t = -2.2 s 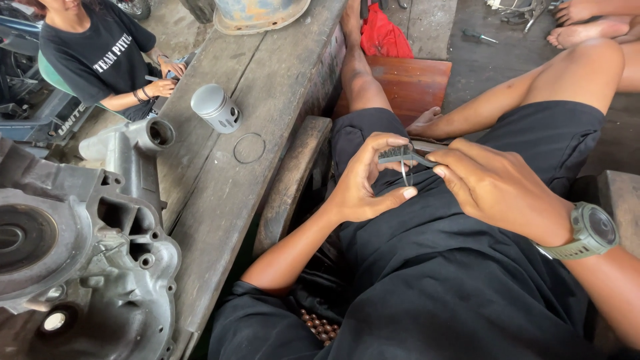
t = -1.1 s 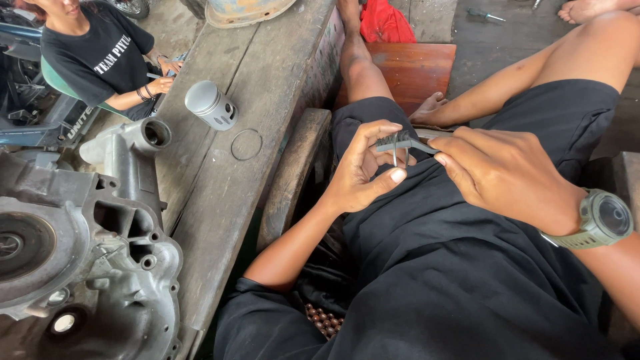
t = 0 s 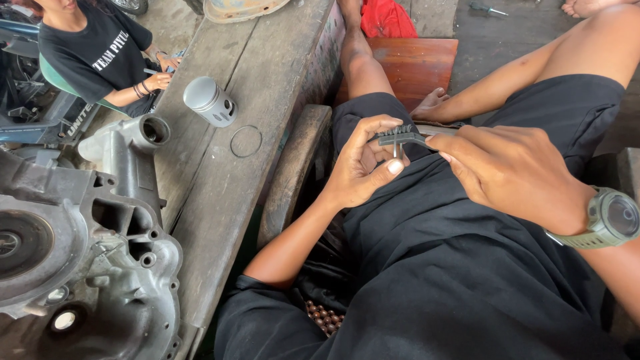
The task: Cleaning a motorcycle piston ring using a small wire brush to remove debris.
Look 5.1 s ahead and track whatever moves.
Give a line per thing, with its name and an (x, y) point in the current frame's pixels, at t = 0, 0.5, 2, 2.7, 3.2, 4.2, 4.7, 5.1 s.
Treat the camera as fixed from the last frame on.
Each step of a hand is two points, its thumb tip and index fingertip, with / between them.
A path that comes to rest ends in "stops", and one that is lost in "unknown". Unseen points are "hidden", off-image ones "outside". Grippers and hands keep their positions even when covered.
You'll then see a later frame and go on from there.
left hand: (401, 164)/(399, 125) (399, 159)/(399, 123) (401, 162)/(403, 124) (401, 159)/(401, 125) (400, 160)/(404, 123) (393, 156)/(403, 123) stops

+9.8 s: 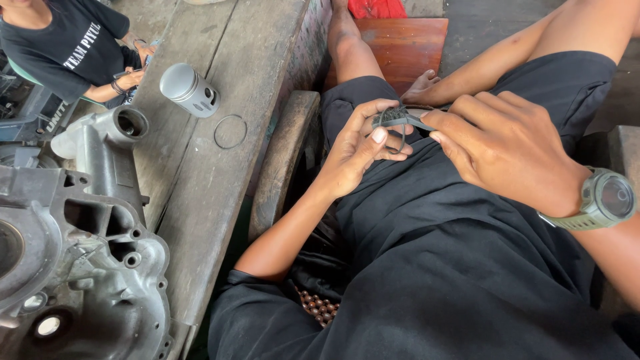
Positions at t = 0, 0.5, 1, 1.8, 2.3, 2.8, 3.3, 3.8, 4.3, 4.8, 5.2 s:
left hand: (382, 133)/(395, 106) (379, 130)/(394, 104) (380, 138)/(392, 106) (381, 137)/(400, 104) (374, 136)/(403, 108) (375, 134)/(401, 112) (379, 133)/(404, 109) (378, 139)/(396, 106) (394, 153)/(395, 107) stops

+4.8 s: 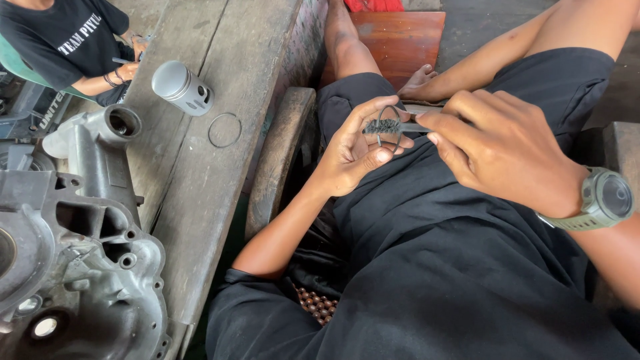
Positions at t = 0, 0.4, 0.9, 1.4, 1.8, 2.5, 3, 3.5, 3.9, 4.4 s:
right hand: (437, 127)/(427, 121) (440, 124)/(428, 116) (439, 129)/(428, 121) (447, 118)/(437, 112) (443, 127)/(431, 119) stops

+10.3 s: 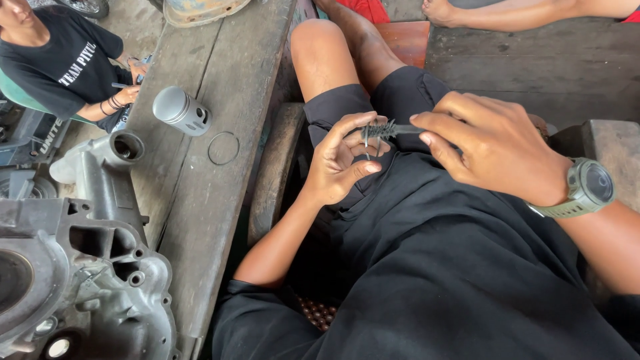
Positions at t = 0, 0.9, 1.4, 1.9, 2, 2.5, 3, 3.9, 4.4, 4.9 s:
small wire brush with grey handle: (402, 129) (399, 137) (396, 139) (390, 150) (395, 137) (390, 149) (394, 132) (388, 144) (397, 126) (393, 136)
left hand: (378, 168)/(372, 118) (374, 167)/(377, 120) (373, 167)/(378, 117) (374, 169)/(381, 125) (374, 171)/(381, 126) (373, 169)/(379, 125) (369, 167)/(376, 120) (378, 170)/(369, 124) (378, 166)/(360, 122) (386, 171)/(368, 129)
right hand: (426, 130)/(418, 122) (423, 133)/(415, 125) (419, 138)/(412, 129) (412, 150)/(405, 139) (419, 136)/(411, 126) (412, 149)/(404, 139) (422, 134)/(411, 123) (414, 150)/(406, 141) (426, 129)/(417, 123) (419, 138)/(412, 134)

